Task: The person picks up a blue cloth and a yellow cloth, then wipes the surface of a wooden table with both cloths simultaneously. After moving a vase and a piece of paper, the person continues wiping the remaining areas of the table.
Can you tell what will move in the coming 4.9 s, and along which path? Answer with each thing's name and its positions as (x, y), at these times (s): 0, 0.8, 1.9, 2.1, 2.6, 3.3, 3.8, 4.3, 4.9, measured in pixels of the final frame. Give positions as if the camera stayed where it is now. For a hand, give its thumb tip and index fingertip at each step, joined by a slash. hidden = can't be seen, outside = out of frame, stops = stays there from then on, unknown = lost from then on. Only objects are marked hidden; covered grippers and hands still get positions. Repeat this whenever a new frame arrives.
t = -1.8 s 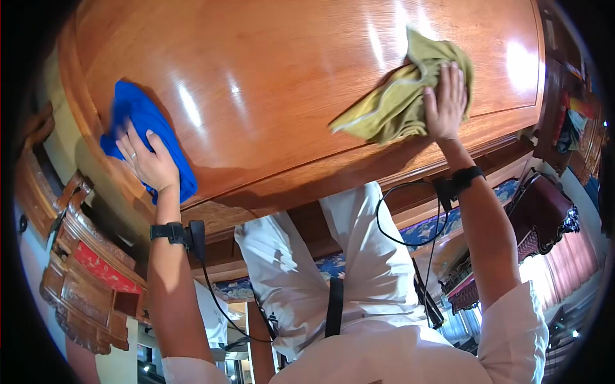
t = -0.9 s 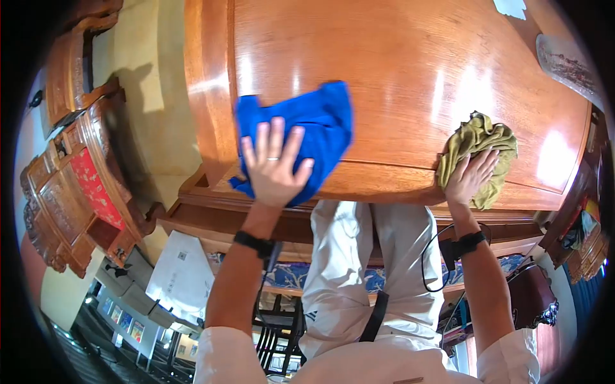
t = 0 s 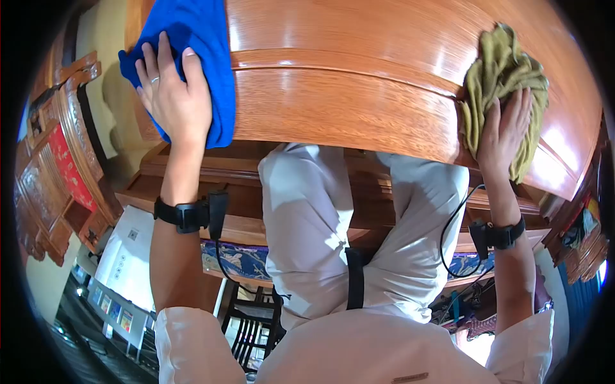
blue cloth: (184, 65) (181, 74) (196, 78) (199, 77) (197, 72) (211, 43) (211, 42) (207, 39) (218, 41)
yellow cloth: (504, 101) (477, 99) (482, 103) (416, 88) (504, 114) (388, 76) (523, 138) (514, 140) (511, 122)
left hand: (191, 51)/(166, 33) (190, 45)/(158, 36) (212, 57)/(176, 35) (210, 57)/(175, 36) (209, 56)/(176, 37) (209, 59)/(183, 35) (204, 58)/(182, 36) (199, 57)/(178, 34) (209, 53)/(182, 24)
right hand: (493, 99)/(519, 84) (499, 113)/(512, 84) (476, 73)/(507, 64) (390, 74)/(421, 34) (525, 117)/(540, 101) (334, 102)/(339, 42) (534, 150)/(551, 139) (498, 110)/(525, 102) (530, 124)/(550, 114)

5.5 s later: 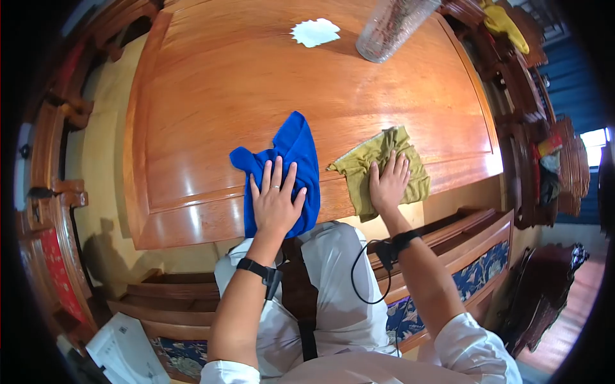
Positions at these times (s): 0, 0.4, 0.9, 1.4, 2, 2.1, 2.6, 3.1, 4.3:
blue cloth: (283, 178) (179, 202) (176, 201) (176, 204) (177, 202) (177, 202) (177, 202) (200, 186) (201, 182)
yellow cloth: (384, 173) (313, 180) (321, 192) (409, 176) (293, 176) (291, 179) (378, 163) (365, 172) (354, 166)
left hand: (300, 190)/(290, 163) (190, 201)/(171, 185) (179, 203)/(162, 193) (178, 205)/(162, 194) (178, 205)/(163, 193) (178, 204)/(163, 193) (178, 204)/(163, 192) (203, 176)/(188, 162) (205, 179)/(191, 163)
right hand: (373, 164)/(395, 151) (282, 190)/(292, 163) (332, 197)/(332, 181) (408, 164)/(425, 158) (257, 197)/(253, 166) (261, 206)/(251, 180) (384, 152)/(396, 130) (338, 162)/(357, 144) (361, 113)/(365, 106)

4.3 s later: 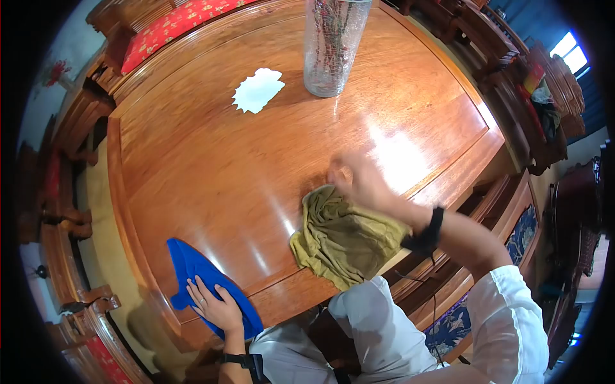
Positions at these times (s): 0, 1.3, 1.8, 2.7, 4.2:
yellow cloth: (346, 237) (384, 196) (385, 199) (424, 192) (324, 163)
right hand: (334, 177)/(336, 163) (374, 200)/(379, 170) (351, 206)/(364, 180) (402, 180)/(417, 163) (288, 165)/(298, 140)

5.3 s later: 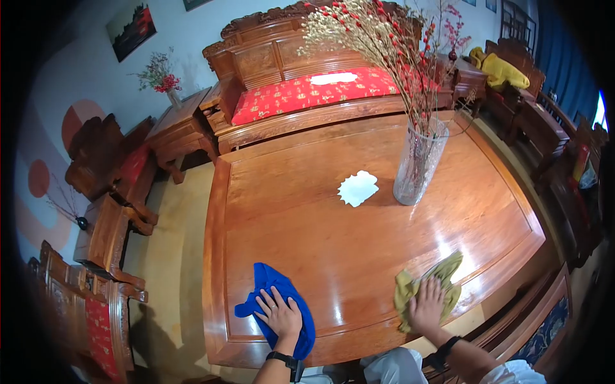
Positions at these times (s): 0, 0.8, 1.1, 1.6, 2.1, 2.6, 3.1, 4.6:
blue cloth: (279, 309) (287, 297) (230, 310) (241, 329) (243, 327) (292, 313) (285, 335) (268, 334)
yellow cloth: (427, 292) (413, 301) (413, 296) (368, 272) (334, 313) (407, 297) (371, 306) (427, 280)
left hand: (291, 299)/(272, 288) (302, 298)/(295, 278) (243, 311)/(229, 297) (255, 329)/(236, 320) (258, 328)/(238, 318) (310, 311)/(289, 298) (303, 344)/(291, 325) (281, 325)/(264, 311)
right hand: (412, 299)/(426, 279) (394, 310)/(408, 289) (396, 295)/(410, 274) (345, 269)/(358, 251) (330, 340)/(324, 319) (399, 307)/(409, 285) (350, 320)/(356, 297) (411, 281)/(424, 266)

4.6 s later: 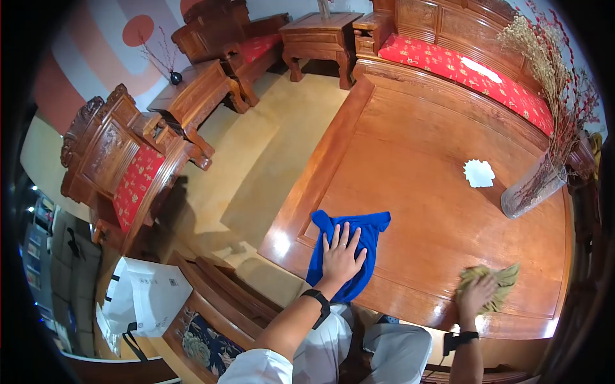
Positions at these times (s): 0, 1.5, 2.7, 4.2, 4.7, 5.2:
blue cloth: (346, 252) hidden (376, 256) (387, 250) (427, 264) (428, 262)
yellow cloth: (485, 288) (405, 257) (516, 310) (507, 302) (485, 279) (491, 286)
right hand: (475, 279)/(489, 275) (391, 273)/(401, 252) (511, 307)/(523, 305) (500, 308)/(512, 294) (471, 288)/(479, 271) (485, 299)/(493, 281)

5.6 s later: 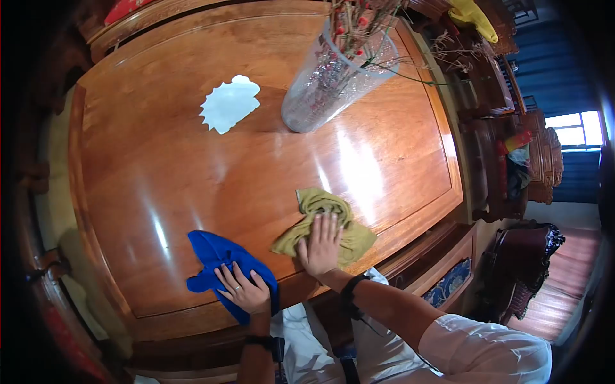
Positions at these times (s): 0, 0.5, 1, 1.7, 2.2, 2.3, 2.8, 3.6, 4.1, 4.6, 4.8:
blue cloth: (233, 275) (230, 274) (232, 275) (291, 241) (295, 238) (295, 239) (295, 239) (325, 246) (404, 221) (333, 252) (311, 257)
yellow cloth: (325, 231) (370, 181) (434, 152) (432, 165) (369, 191) (378, 187) (424, 165) (409, 224) (438, 197) (422, 204) (407, 209)
left hand: (249, 272)/(232, 263) (239, 272)/(219, 264) (231, 259)/(210, 259) (294, 228)/(269, 229) (298, 225)/(274, 229) (300, 226)/(275, 228) (300, 227)/(278, 226) (331, 235)/(316, 230) (415, 224)/(413, 212) (340, 251)/(330, 240) (319, 247)/(297, 245)
right hand: (306, 237)/(323, 214) (368, 190)/(364, 168) (431, 160)/(437, 146) (421, 163)/(431, 152) (369, 221)/(356, 202) (381, 206)/(370, 189) (411, 159)/(421, 148) (410, 237)/(406, 220) (435, 205)/(439, 195) (409, 214)/(413, 193) (391, 217)/(395, 194)

